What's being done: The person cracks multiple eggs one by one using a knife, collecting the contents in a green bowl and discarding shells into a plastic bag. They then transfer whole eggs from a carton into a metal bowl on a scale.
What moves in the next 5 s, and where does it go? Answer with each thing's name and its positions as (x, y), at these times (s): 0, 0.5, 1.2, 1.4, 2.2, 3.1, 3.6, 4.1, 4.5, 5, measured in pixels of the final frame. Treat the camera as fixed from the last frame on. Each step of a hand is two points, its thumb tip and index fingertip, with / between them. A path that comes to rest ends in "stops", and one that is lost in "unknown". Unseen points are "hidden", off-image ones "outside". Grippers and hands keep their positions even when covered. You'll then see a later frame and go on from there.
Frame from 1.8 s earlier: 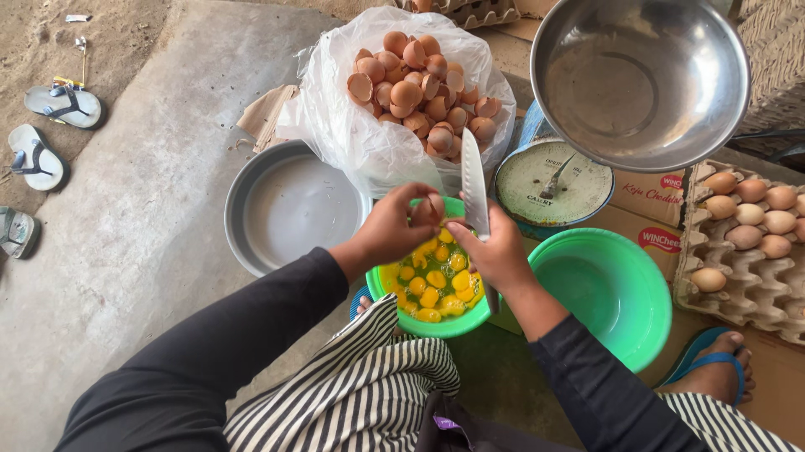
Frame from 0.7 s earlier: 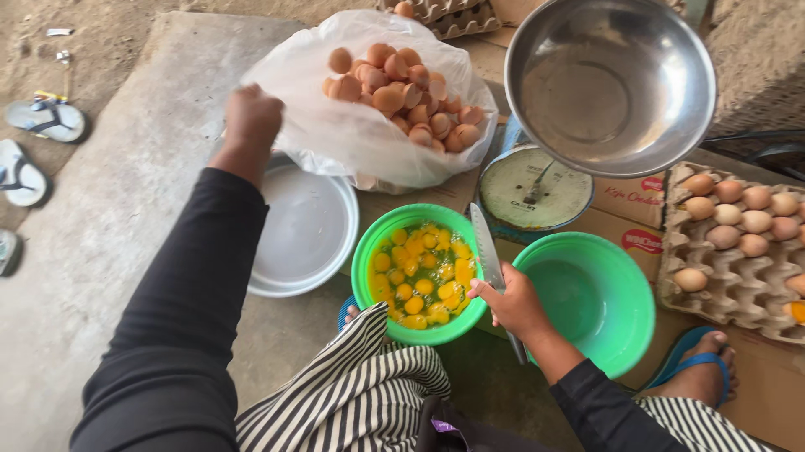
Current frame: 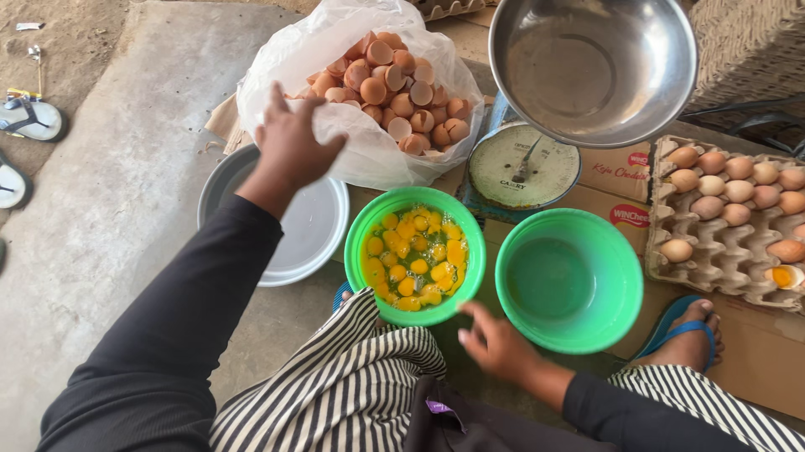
kitchen knife: (487, 312) (490, 354) (571, 389) stops
cardboard egg tray with eggs: (735, 221) (735, 221) (784, 256) (804, 258) outside outside stops
brown egg: (787, 251) (787, 251) (787, 251) (787, 251) (787, 251) (787, 251) (787, 251) outside outside outside
left hand: (345, 141)/(323, 99) (403, 189)/(393, 141) (654, 198)/(691, 137) (676, 242)/(712, 187) (707, 260)/(739, 209) (719, 291)/(737, 245) (750, 292)/(766, 235) (662, 284)/(643, 223) (687, 285)/(659, 217) (721, 313)/(704, 244)
right hand: (464, 338)/(462, 309) (508, 373)/(495, 350) (697, 328)/(703, 300) (700, 319)/(704, 302) (684, 333)/(691, 312) (770, 335)/(791, 335) (772, 324)/(788, 313) (767, 322)/(758, 301) (796, 290)/(783, 280) (727, 289)/(755, 285)

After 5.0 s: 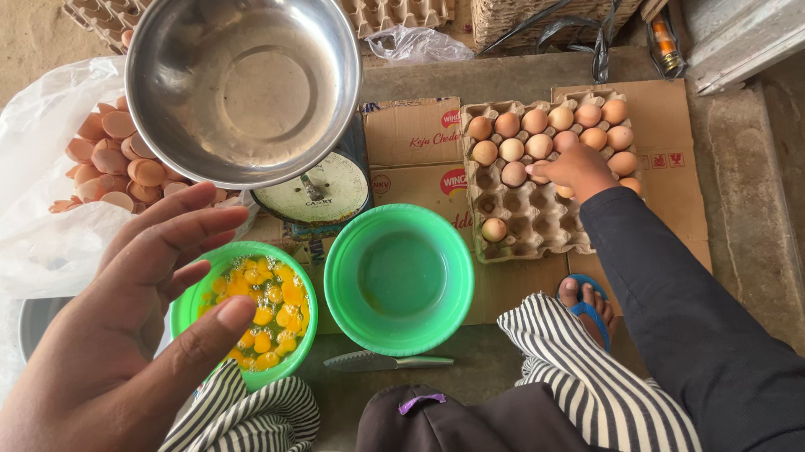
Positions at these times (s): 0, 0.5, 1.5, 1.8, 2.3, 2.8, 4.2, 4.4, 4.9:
brown egg: (565, 190) (557, 175) (531, 124) (291, 98) (279, 115) (272, 119) stops
brown egg: (541, 171) (540, 172) (498, 90) (218, 99) (240, 144) stops
left hand: (245, 306)/(243, 218) (248, 303)/(243, 213) (260, 291)/(248, 208) (278, 296)/(256, 202) (272, 299)/(249, 204) (281, 289)/(258, 196) (292, 287)/(272, 199) stops
right hand: (532, 173)/(559, 158) (535, 174)/(560, 174) (557, 81)/(524, 106) (284, 102)/(285, 80) (344, 102)/(313, 81) (511, 183)/(513, 165) (508, 194)/(505, 170) stops

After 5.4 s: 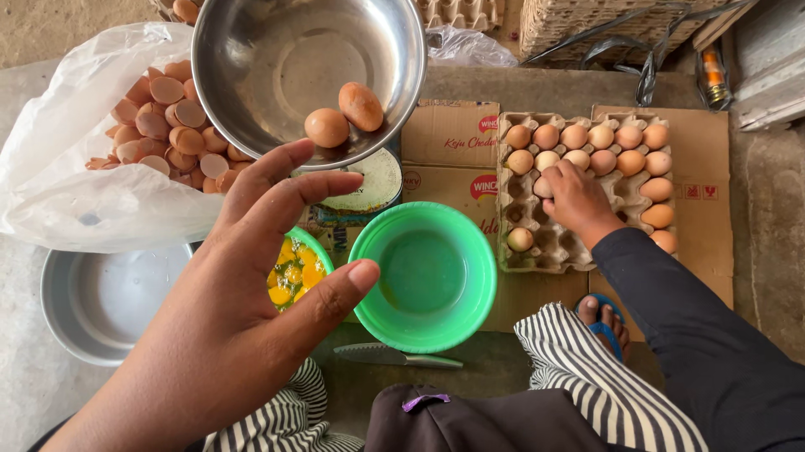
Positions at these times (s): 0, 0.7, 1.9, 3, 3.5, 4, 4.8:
brown egg: (657, 190) (657, 190) (666, 185) (695, 162) (702, 150) (609, 115) (343, 15)
brown egg: (658, 216) (658, 216) (658, 216) (687, 195) hidden hidden (348, 54)
brown egg: (658, 163) (658, 163) (658, 163) (658, 163) (667, 164) outside (269, 85)
left hand: (366, 276)/(351, 186) (363, 278)/(351, 183) (355, 276)/(339, 186) (337, 283)/(326, 196) (328, 291)/(314, 207) (337, 297)/(327, 206) (315, 307)/(301, 215)
right hand: (543, 204)/(546, 180) (544, 201)/(548, 180) (653, 185)/(672, 186) (681, 168)/(682, 144) (676, 169)/(678, 164) (463, 46)/outside (455, 1)/outside

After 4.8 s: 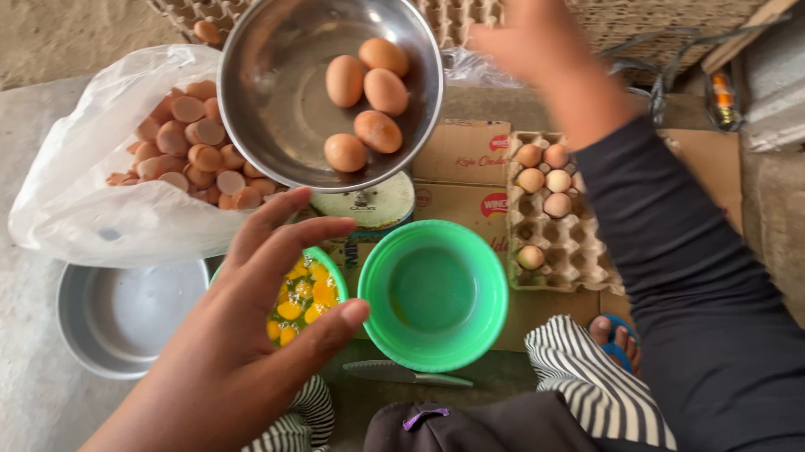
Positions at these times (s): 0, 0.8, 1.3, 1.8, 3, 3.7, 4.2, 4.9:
brown egg: hidden (645, 182) (649, 173) (736, 162) hidden (312, 40) stops
brown egg: hidden hidden hidden (720, 187) hidden (322, 81) stops
brown egg: (680, 158) (680, 158) (680, 158) (680, 158) (280, 43) (285, 72) stops
left hand: (360, 314)/(347, 231) (362, 303)/(350, 233) (356, 303)/(345, 239) (352, 288)/(343, 225) (337, 304)/(328, 219) (330, 298)/(317, 216) (368, 296)/(363, 220) (369, 309)/(361, 228)
right hand: (480, 39)/(495, 12) (658, 160)/(665, 155) (625, 181)/(661, 186) (738, 159)/(738, 147) (309, 70)/(308, 24) (525, 52)/(527, 36) (544, 179)/(554, 167) (552, 160)/(554, 130)

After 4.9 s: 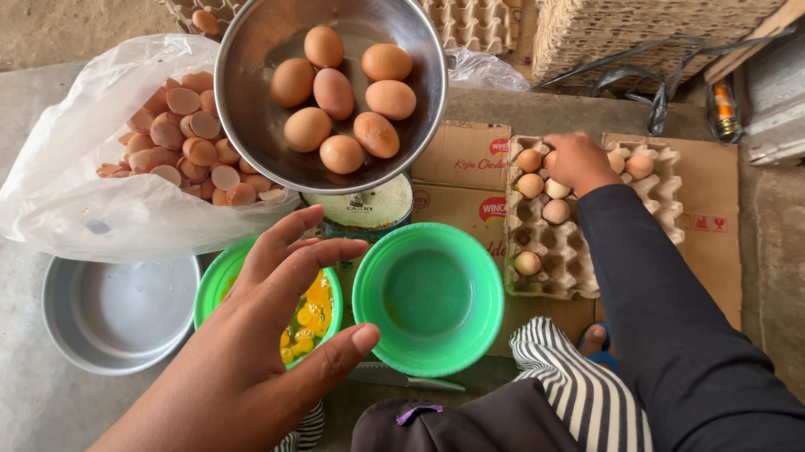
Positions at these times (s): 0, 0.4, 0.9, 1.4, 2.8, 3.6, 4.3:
brown egg: (553, 161) (566, 150) hidden hidden hidden (542, 41) (385, 19)
brown egg: hidden hidden hidden hidden (591, 171) (487, 37) (362, 26)
left hand: (373, 342)/(365, 250) (376, 345)/(371, 249) (383, 347)/(371, 255) (376, 343)/(369, 250) (379, 347)/(371, 256) (390, 346)/(378, 258) (377, 361)/(369, 261)
right hand: (549, 171)/(552, 140) (570, 143)/(568, 133) (527, 168)/(542, 156) (533, 173)/(536, 152) (597, 180)/(588, 158) (527, 63)/(527, 34) (361, 42)/(348, 2)

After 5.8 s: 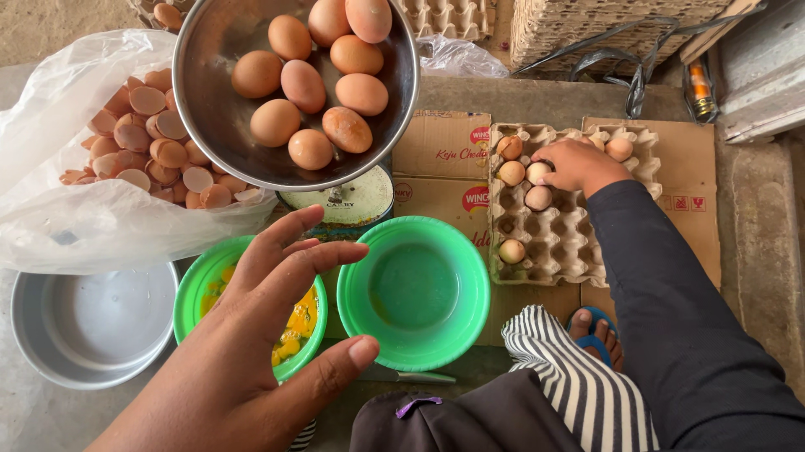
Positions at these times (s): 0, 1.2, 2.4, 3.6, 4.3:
cardboard egg tray with eggs: (574, 205) (588, 192) (600, 205) (658, 220) (659, 250)
left hand: (370, 354)/(359, 256) (384, 381)/(375, 301) (393, 382)/(385, 298) (395, 315)/(385, 269) (494, 266)/(459, 237)
right hand: (543, 181)/(536, 161) (575, 232)/(563, 241) (583, 240)/(571, 244) (665, 251)/(653, 232) (684, 257)/(675, 238)

